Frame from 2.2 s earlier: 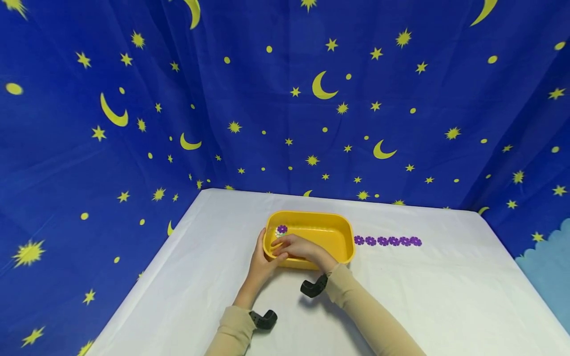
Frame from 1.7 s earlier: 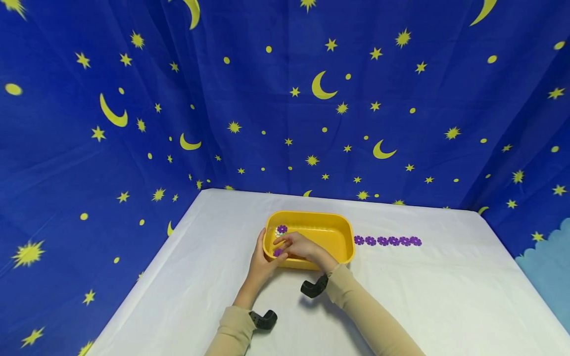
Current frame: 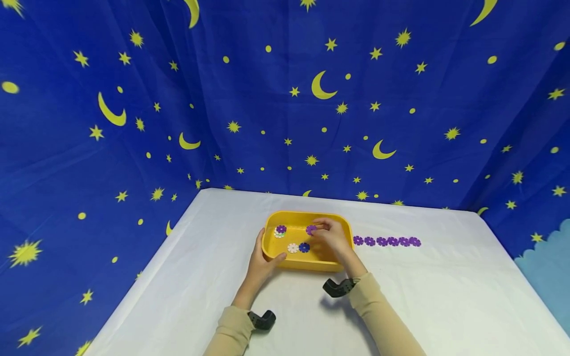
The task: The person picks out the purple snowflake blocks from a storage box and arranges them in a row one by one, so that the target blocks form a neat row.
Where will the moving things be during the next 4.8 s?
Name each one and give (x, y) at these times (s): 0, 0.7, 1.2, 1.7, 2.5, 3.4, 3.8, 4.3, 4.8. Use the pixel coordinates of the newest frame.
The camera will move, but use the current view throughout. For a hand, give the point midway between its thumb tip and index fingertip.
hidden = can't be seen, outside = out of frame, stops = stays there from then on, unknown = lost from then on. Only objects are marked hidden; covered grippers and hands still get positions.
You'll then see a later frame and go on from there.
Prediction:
purple snowflake block: (312, 230) (337, 224) (362, 217) (393, 217) (425, 228) (428, 241) stops
right hand: (311, 227) (337, 221) (363, 216) (393, 216) (426, 228) (431, 238) (435, 238) (426, 231) (397, 220)

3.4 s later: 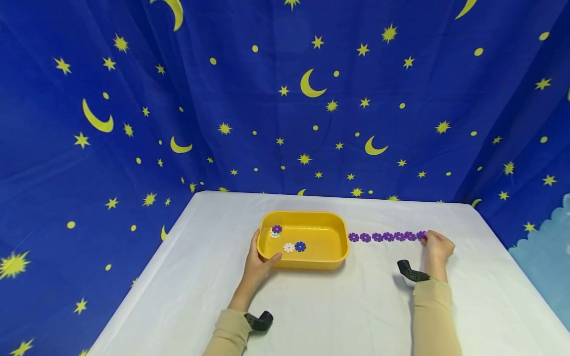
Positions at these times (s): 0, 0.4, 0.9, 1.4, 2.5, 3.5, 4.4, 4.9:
right hand: (425, 233) (429, 233) (420, 225) (390, 216) (339, 211) (289, 214) (275, 224) (266, 229)

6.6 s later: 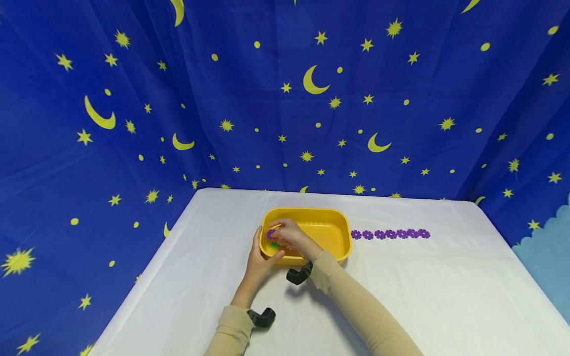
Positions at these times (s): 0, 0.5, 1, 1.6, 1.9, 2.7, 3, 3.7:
purple snowflake block: (272, 234) (286, 226) (312, 215) (348, 209) (368, 212) (410, 218) (421, 221) (436, 232)
right hand: (267, 233) (283, 221) (309, 210) (346, 205) (367, 208) (411, 216) (422, 221) (438, 232)

